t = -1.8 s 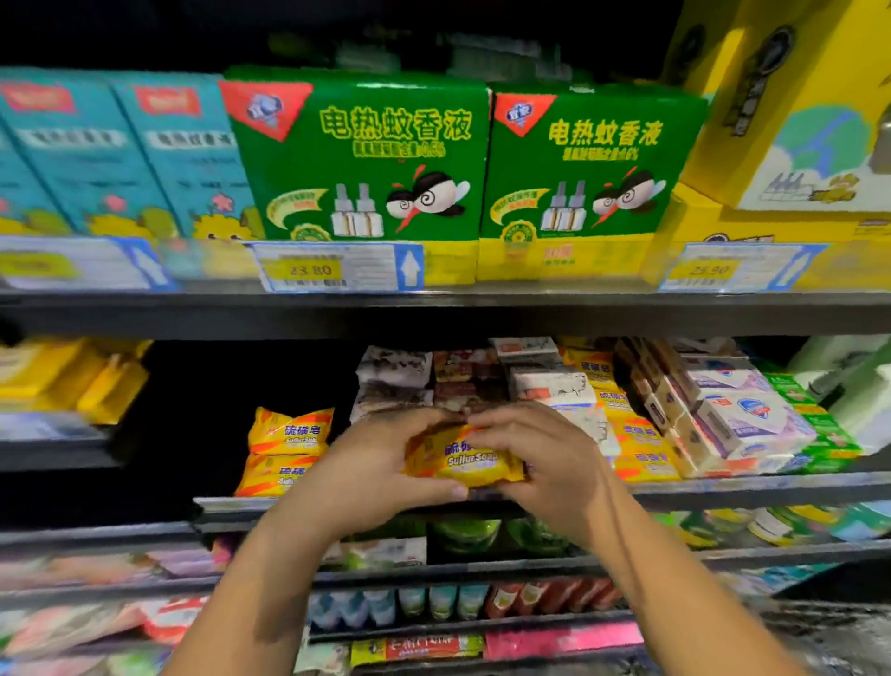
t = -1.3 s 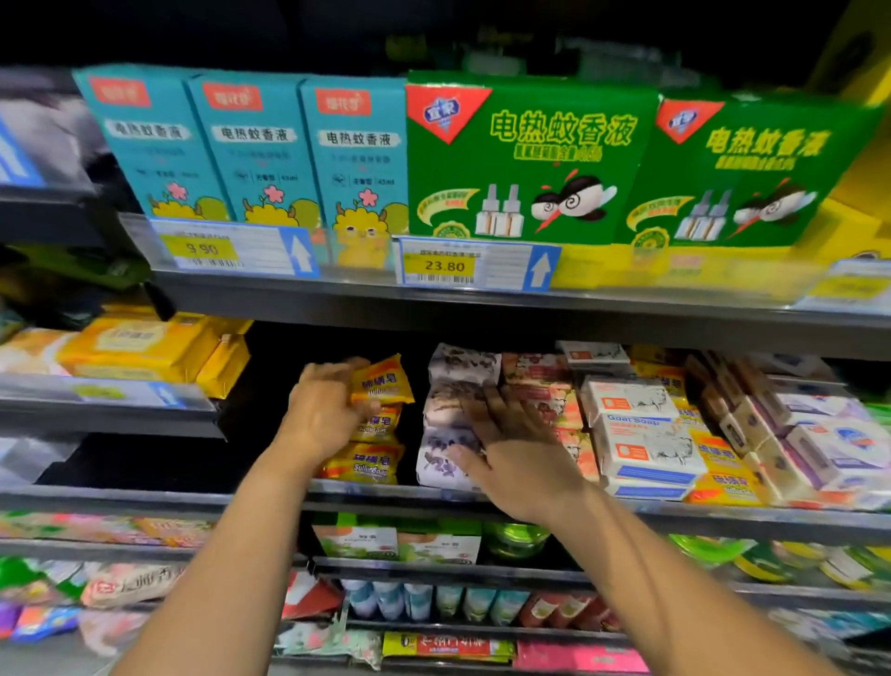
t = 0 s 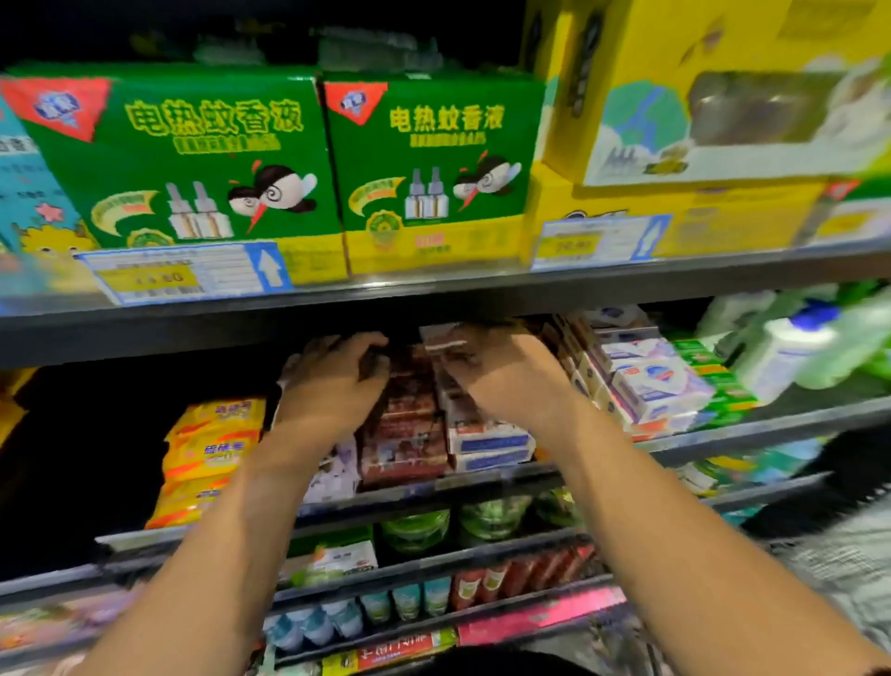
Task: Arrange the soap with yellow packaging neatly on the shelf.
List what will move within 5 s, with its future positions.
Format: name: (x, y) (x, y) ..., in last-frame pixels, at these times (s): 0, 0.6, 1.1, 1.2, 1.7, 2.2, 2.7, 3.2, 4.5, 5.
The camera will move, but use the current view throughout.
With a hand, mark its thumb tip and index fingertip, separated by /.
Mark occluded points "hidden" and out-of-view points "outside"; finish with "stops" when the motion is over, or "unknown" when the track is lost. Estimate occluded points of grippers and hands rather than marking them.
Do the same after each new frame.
yellow sulfur soap packet: (515, 348) (515, 348) (512, 341) (514, 339) (537, 337) (490, 452) (404, 471) (400, 483) (406, 469) (504, 426)
left hand: (392, 359)/(389, 340) (524, 396)/(495, 351) (520, 393)/(499, 348) (520, 394)/(499, 349) (518, 392)/(499, 348) (469, 463)/(478, 419) (380, 480)/(373, 433) (387, 505)/(387, 455) (434, 477)/(407, 437) (502, 443)/(461, 424)
right hand: (455, 352)/(460, 351) (530, 363)/(525, 353) (525, 354)/(527, 333) (522, 360)/(522, 328) (541, 349)/(566, 366) (484, 438)/(491, 418) (421, 450)/(412, 437) (421, 450)/(412, 448) (399, 514)/(411, 482) (516, 451)/(525, 414)

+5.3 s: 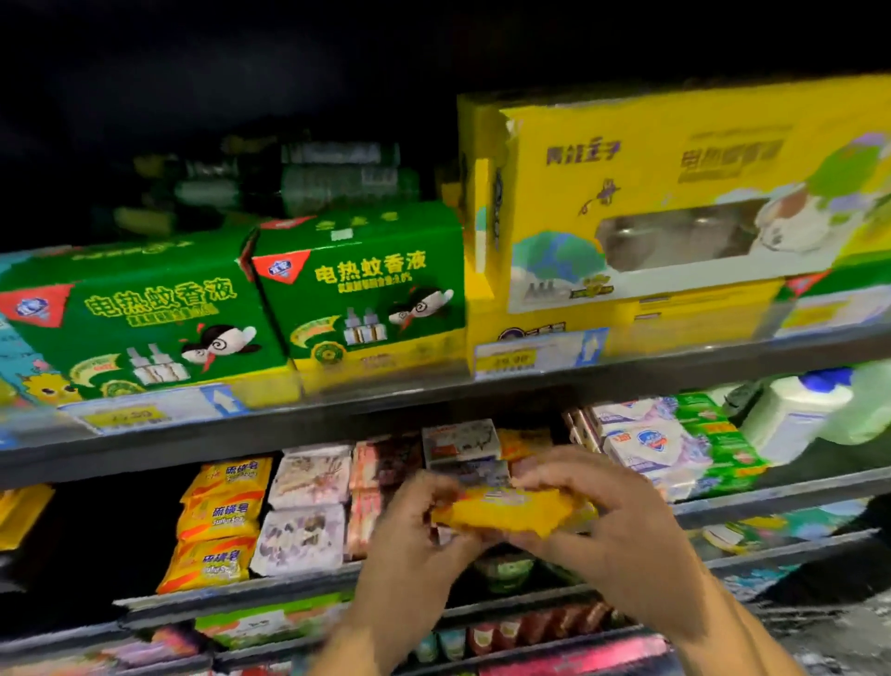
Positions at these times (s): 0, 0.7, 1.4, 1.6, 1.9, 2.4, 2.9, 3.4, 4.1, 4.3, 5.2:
yellow sulfur soap packet: (507, 510) (505, 569) (452, 551) (402, 530) (269, 474) (224, 447) hidden hidden (234, 455) stops
left hand: (498, 530)/(476, 493) (484, 539)/(473, 517) (459, 582)/(452, 483) (410, 553)/(404, 479) (280, 487)/(270, 449) (228, 454)/(235, 417) (247, 455)/(247, 429) (264, 451)/(265, 430) (495, 453)/(480, 406) (497, 455)/(484, 409) (496, 460)/(480, 416)
right hand: (506, 541)/(507, 478) (519, 529)/(509, 529) (457, 545)/(458, 499) (436, 489)/(420, 475) (405, 477)/(432, 440) (405, 475)/(420, 422) (402, 478)/(420, 425) (403, 472)/(425, 452) (508, 431)/(510, 430) (499, 423)/(510, 403) (497, 428)/(511, 405)

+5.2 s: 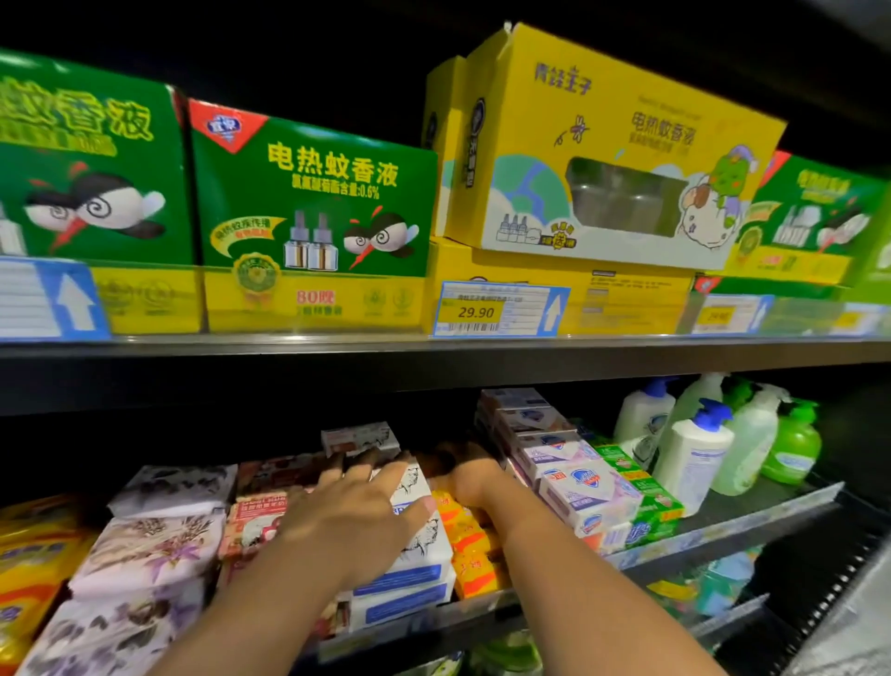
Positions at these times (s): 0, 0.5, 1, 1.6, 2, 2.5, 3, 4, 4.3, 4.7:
yellow sulfur soap packet: (436, 463) (429, 454) (459, 466) (508, 552) (476, 566) (468, 578) (481, 553) (474, 577) (477, 607) (484, 628)
left hand: (429, 497)/(406, 454) (425, 498)/(405, 453) (431, 495)/(407, 443) (500, 566)/(497, 504) (475, 594)/(437, 488) (435, 595)/(453, 536) (464, 655)/(436, 482) (460, 596)/(413, 556) (458, 661)/(427, 586) (444, 576)/(425, 589)
right hand: (419, 484)/(434, 460) (421, 477)/(434, 439) (456, 480)/(476, 474) (497, 542)/(508, 537) (486, 563)/(477, 557) (501, 508)/(463, 513) (500, 535)/(493, 506) (475, 613)/(483, 576) (482, 638)/(482, 568) (481, 569)/(467, 571)

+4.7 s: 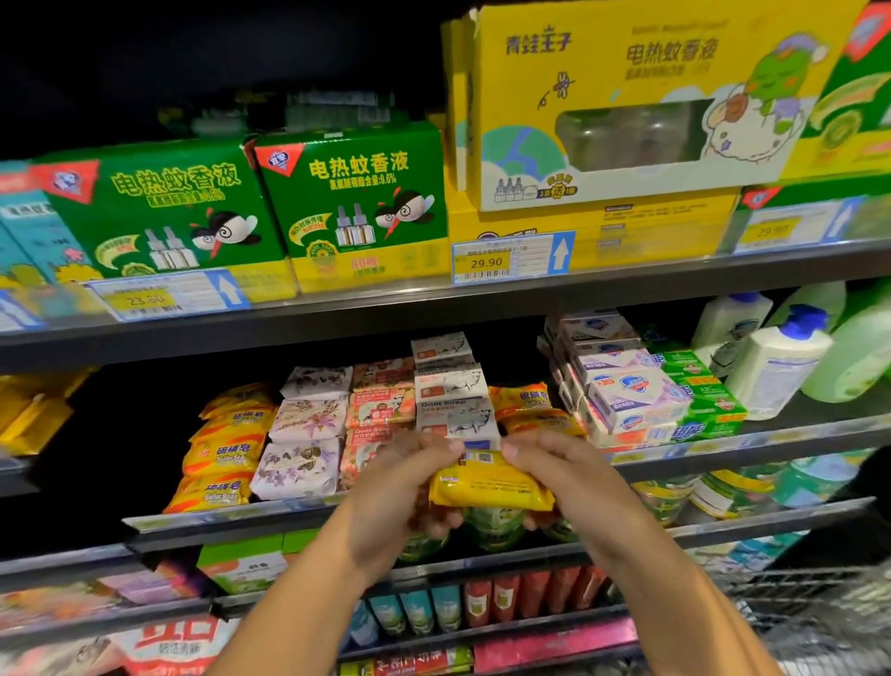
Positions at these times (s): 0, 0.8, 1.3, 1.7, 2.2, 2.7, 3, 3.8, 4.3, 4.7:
yellow sulfur soap packet: (489, 481) (443, 459) (370, 452) (261, 427) (216, 399) (242, 395) stops
left hand: (469, 449)/(461, 456) (463, 466)/(456, 401) (382, 502)/(369, 403) (265, 458)/(262, 409) (218, 427)/(226, 385) (249, 404)/(251, 373) (252, 408)/(248, 373) (433, 386)/(437, 363) (481, 406)/(476, 367) (481, 406)/(475, 367)
right hand: (500, 447)/(493, 448) (470, 451)/(445, 449) (383, 447)/(381, 420) (308, 442)/(323, 433) (271, 456)/(314, 409) (271, 460)/(314, 408) (273, 458)/(314, 407) (512, 398)/(507, 397) (542, 399)/(533, 366) (536, 406)/(526, 377)

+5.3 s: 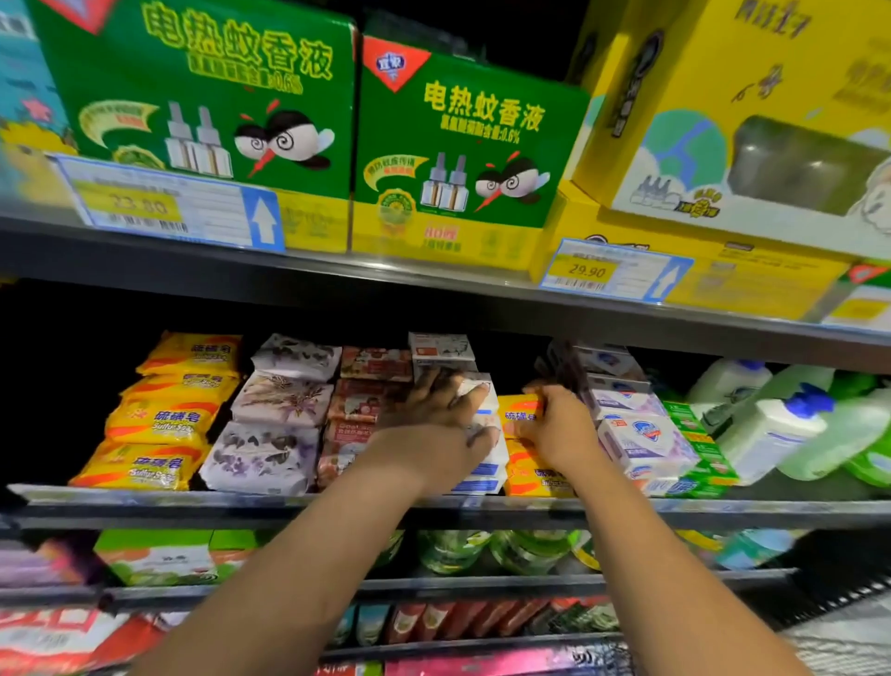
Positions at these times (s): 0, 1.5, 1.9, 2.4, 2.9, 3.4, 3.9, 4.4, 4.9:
yellow sulfur soap packet: (523, 415) (633, 440) (623, 415) (617, 427) (625, 427) (657, 446) (657, 439) (665, 456) (607, 466)
left hand: (493, 423)/(486, 379) (573, 456)/(598, 411) (578, 406)/(572, 405) (573, 446)/(609, 393) (606, 426)/(581, 406) (622, 474)/(602, 422) (607, 468)/(595, 395) (602, 442)/(598, 416) (577, 504)/(589, 402)
right hand: (512, 422)/(526, 386) (636, 425)/(618, 424) (632, 423)/(614, 406) (631, 420)/(639, 391) (603, 452)/(607, 441) (626, 471)/(633, 454) (650, 447)/(662, 422) (655, 452)/(661, 430) (595, 465)/(589, 420)

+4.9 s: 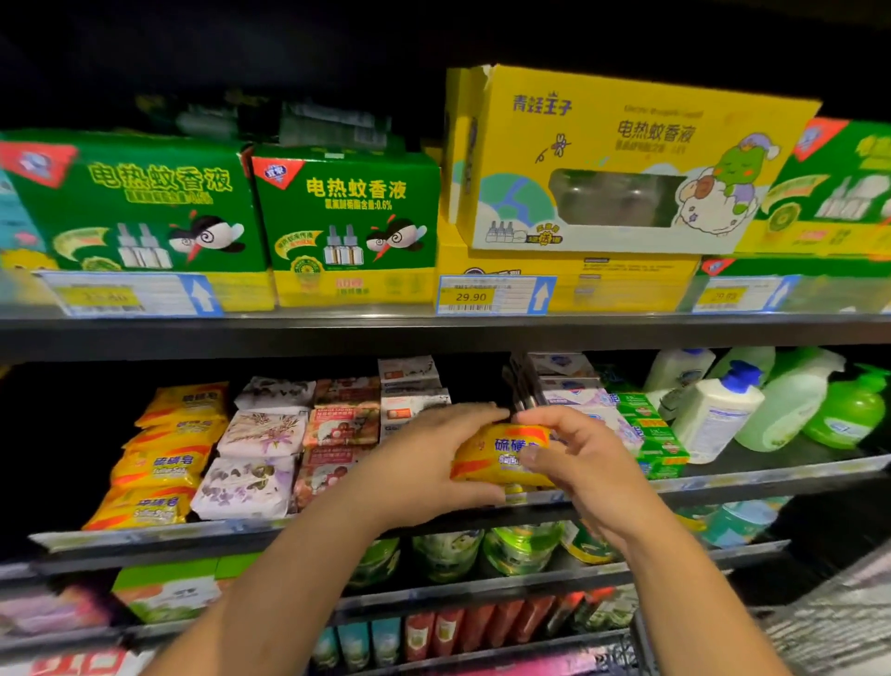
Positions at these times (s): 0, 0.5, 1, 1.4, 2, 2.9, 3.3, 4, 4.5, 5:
yellow sulfur soap packet: (505, 454) (273, 416) (148, 436) (155, 430) (162, 431) (173, 433) stops
yellow sulfur soap packet: hidden hidden (478, 455) (478, 455) (478, 455) (478, 455) (478, 455) (474, 456) (498, 449) (505, 495)
left hand: (505, 492)/(512, 403) (294, 435)/(281, 391) (171, 440)/(168, 401) (175, 438)/(180, 401) (212, 414)/(232, 389) (448, 443)/(445, 398) (448, 443)/(445, 400) (448, 442)/(445, 400) (447, 444)/(444, 400) (469, 486)/(504, 449)
right hand: (518, 457)/(516, 419) (366, 434)/(365, 408) (228, 457)/(257, 409) (229, 458)/(259, 413) (277, 426)/(289, 394) (510, 478)/(503, 427) (509, 470)/(504, 432) (503, 470)/(488, 438) (523, 433)/(519, 449) (519, 462)/(504, 479)

